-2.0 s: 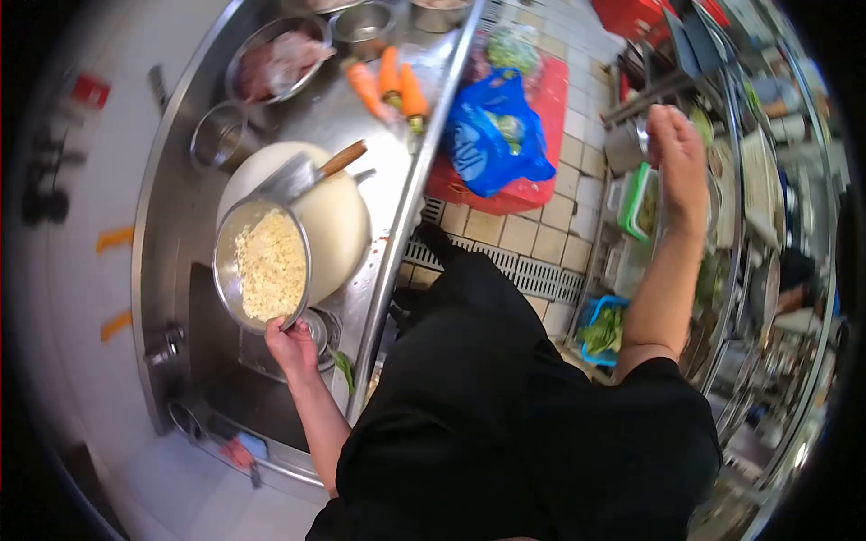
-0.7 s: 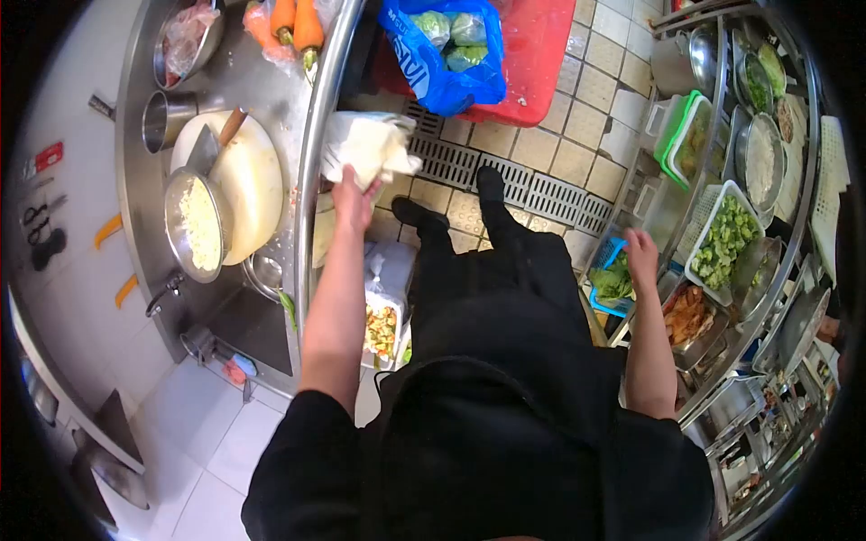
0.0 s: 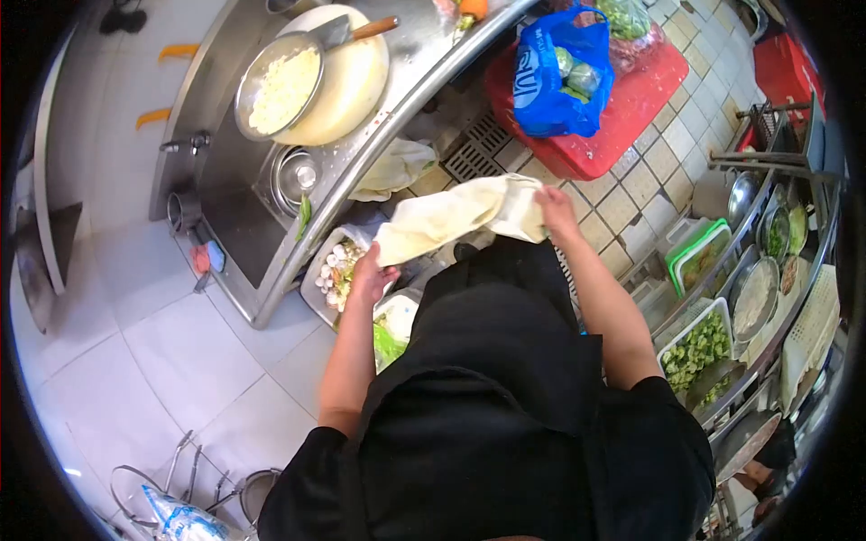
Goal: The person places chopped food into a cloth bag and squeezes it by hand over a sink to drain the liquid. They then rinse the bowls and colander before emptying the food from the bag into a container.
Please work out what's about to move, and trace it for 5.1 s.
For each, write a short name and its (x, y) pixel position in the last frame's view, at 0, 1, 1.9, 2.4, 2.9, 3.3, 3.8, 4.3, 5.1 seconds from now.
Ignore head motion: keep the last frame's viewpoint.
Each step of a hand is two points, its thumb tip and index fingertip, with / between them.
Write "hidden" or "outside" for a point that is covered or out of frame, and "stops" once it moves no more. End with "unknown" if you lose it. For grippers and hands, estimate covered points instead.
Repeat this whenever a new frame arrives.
steel colander: (280, 85) (280, 85) (280, 85) (280, 85) (287, 96) (276, 101) (314, 192) (240, 235) (306, 280)
cream cloth bag with green print: (457, 216) (354, 313) (301, 343) (233, 304) (278, 285) (293, 256) (320, 286) (339, 307) (369, 335)
left hand: (373, 239)/(389, 245) (298, 249)/(310, 237) (245, 335)/(247, 314) (175, 333)/(172, 302) (237, 334)/(238, 331) (253, 292)/(266, 276) (288, 281)/(299, 266) (327, 322)/(336, 316) (297, 356)/(300, 343)
right hand: (535, 190)/(531, 186) (361, 292)/(368, 293) (253, 168)/(264, 167) (323, 276)/(282, 248) (315, 87)/(341, 100) (320, 82)/(320, 85) (354, 161)/(359, 159) (286, 262)/(283, 270) (352, 272)/(356, 271)

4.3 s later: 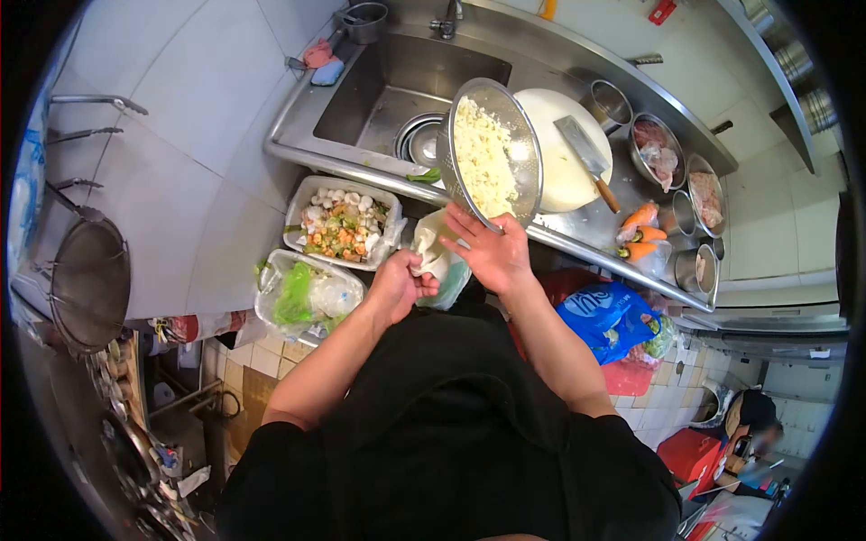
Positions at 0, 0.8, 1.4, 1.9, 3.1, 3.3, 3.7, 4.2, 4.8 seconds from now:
steel colander: (492, 154) (416, 200) (432, 214) (451, 194) (439, 203) (436, 194) (448, 162) (480, 162) (528, 127)
cream cloth bag with green print: (438, 257) (399, 283) (440, 286) (477, 284) (413, 236) (410, 235) (412, 226) (420, 233) (403, 222)
left hand: (416, 250)/(426, 256) (331, 219)/(344, 215) (354, 245)/(353, 239) (420, 245)/(411, 242) (353, 157)/(367, 152) (339, 157)/(359, 146) (326, 172)/(352, 163) (345, 174)/(367, 163) (329, 201)/(352, 194)
right hand: (496, 215)/(462, 199) (450, 244)/(440, 242) (485, 241)/(475, 235) (492, 235)/(486, 225) (492, 226)/(490, 182) (495, 219)/(490, 171) (508, 192)/(512, 152) (525, 198)/(528, 180) (541, 166)/(537, 166)

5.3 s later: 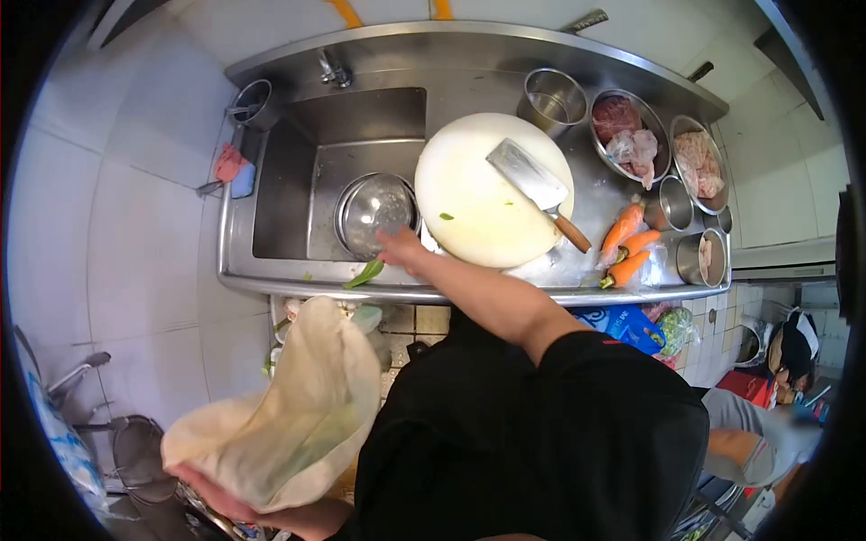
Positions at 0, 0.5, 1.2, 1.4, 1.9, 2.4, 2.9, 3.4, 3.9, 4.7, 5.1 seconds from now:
cream cloth bag with green print: (287, 413) (200, 162) (384, 96) (432, 175) (437, 208) (449, 207) (437, 210) (436, 214) (441, 216) (432, 218) (432, 219)
cleaver with wooden handle: (534, 184) (534, 184) (534, 184) (534, 184) (534, 184) (558, 201) (513, 215) (531, 200) (532, 202) (501, 243) (491, 248)
right hand: (378, 231)/(392, 227) (283, 293)/(245, 240) (464, 218)/(457, 137) (411, 247)/(435, 181) (483, 237)/(489, 195) (558, 252)/(571, 254) (510, 256)/(527, 265) (523, 257)/(535, 267) (521, 254)/(532, 268) (490, 288)/(504, 296) (488, 287)/(503, 297)

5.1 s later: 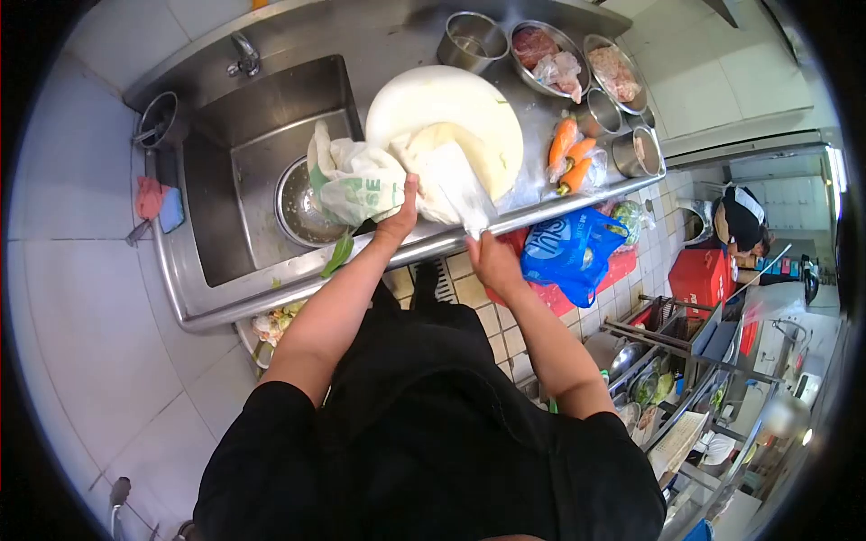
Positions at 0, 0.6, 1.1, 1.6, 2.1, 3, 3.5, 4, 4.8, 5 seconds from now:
cream cloth bag with green print: (402, 176) (395, 188) (391, 186) (400, 183) (401, 182) (405, 186) (404, 188) (390, 185) (534, 125) (460, 158)
cleaver with wooden handle: (460, 189) (458, 203) (491, 172) (573, 65) (644, 133) (653, 185) (545, 180) (562, 192) (690, 182) (680, 166)
left hand: (414, 174)/(419, 189) (394, 182)/(382, 174) (395, 182)/(384, 174) (400, 183)/(389, 176) (398, 184)/(390, 176) (397, 183)/(390, 177) (399, 182)/(391, 177) (396, 191)/(391, 182) (571, 25)/(548, 45) (396, 90)/(407, 99)
right hand: (477, 225)/(491, 231) (461, 224)/(475, 226) (476, 201)/(489, 211) (494, 158)/(502, 168) (542, 167)/(536, 171) (548, 195)/(543, 200) (519, 218)/(520, 225) (502, 212)/(500, 229) (589, 209)/(582, 224) (576, 202)/(573, 213)

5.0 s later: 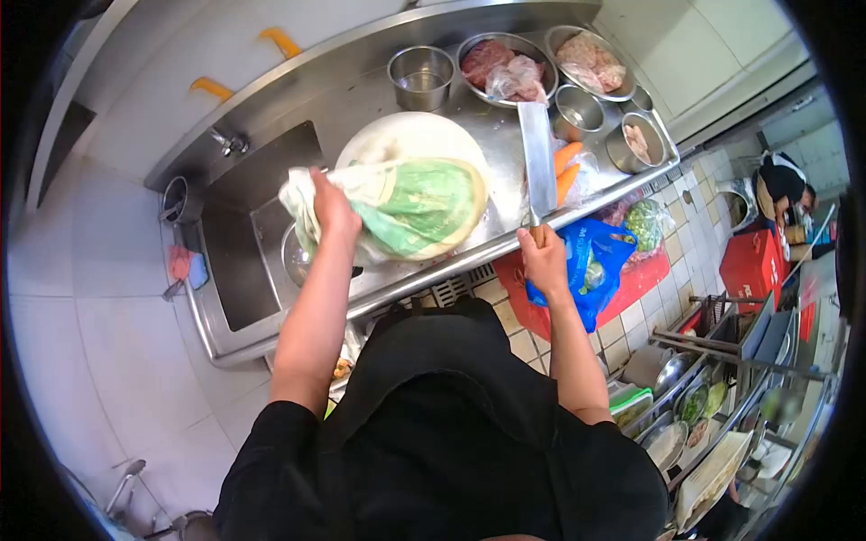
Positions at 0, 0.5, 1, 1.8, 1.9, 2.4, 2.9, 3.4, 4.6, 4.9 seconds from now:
cream cloth bag with green print: (395, 207) (379, 210) (383, 207) (381, 207) (377, 211) (380, 211) (382, 210) (389, 201) (383, 213) (382, 215)
cleaver with wooden handle: (539, 165) (507, 95) (498, 79) (412, 150) (465, 77) (501, 107) (425, 208) (411, 252) (504, 120) (450, 166)
left hand: (314, 165)/(339, 164) (335, 214)/(347, 219) (345, 219)/(347, 214) (351, 220)/(346, 214) (344, 218)/(350, 221) (343, 219)/(359, 230) (345, 216)/(360, 218) (342, 215)/(362, 218) stops
right hand: (520, 227)/(524, 239) (492, 189)/(505, 207) (471, 186)/(483, 204) (433, 211)/(452, 223) (444, 190)/(452, 209) (454, 204)/(463, 212) (426, 282)/(442, 285) (419, 291)/(432, 284) (446, 239)/(456, 241) (455, 222)/(473, 235)

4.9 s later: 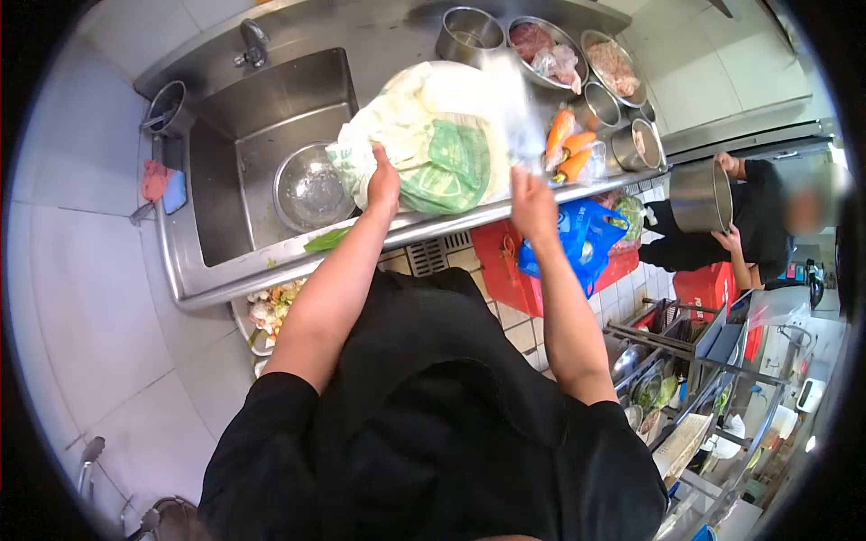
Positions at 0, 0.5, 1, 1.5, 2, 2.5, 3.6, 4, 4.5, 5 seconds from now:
cream cloth bag with green print: (417, 151) (415, 152) (453, 125) (503, 70) (424, 101) (429, 65) (425, 55) (434, 95) (403, 143) (392, 153)
cleaver with wooden handle: (514, 115) (558, 85) (493, 84) (492, 98) (492, 98) (492, 98) (492, 98) (485, 92) (486, 104) (469, 154)
left hand: (373, 141)/(390, 158) (374, 141)/(387, 156) (405, 92)/(417, 93) (546, 3)/(544, 35) (393, 42)/(408, 44) (443, 3)/(449, 8) outside (469, 34)/(463, 59) (410, 148)/(396, 143) (404, 143)/(394, 139)
right hand: (514, 167)/(519, 185) (537, 151)/(535, 168) (517, 117)/(523, 129) (487, 126)/(467, 83) (471, 99)/(455, 111) (480, 73)/(464, 71) (471, 81)/(466, 67) (509, 129)/(511, 97) (510, 154)/(514, 144) (486, 195)/(494, 200)

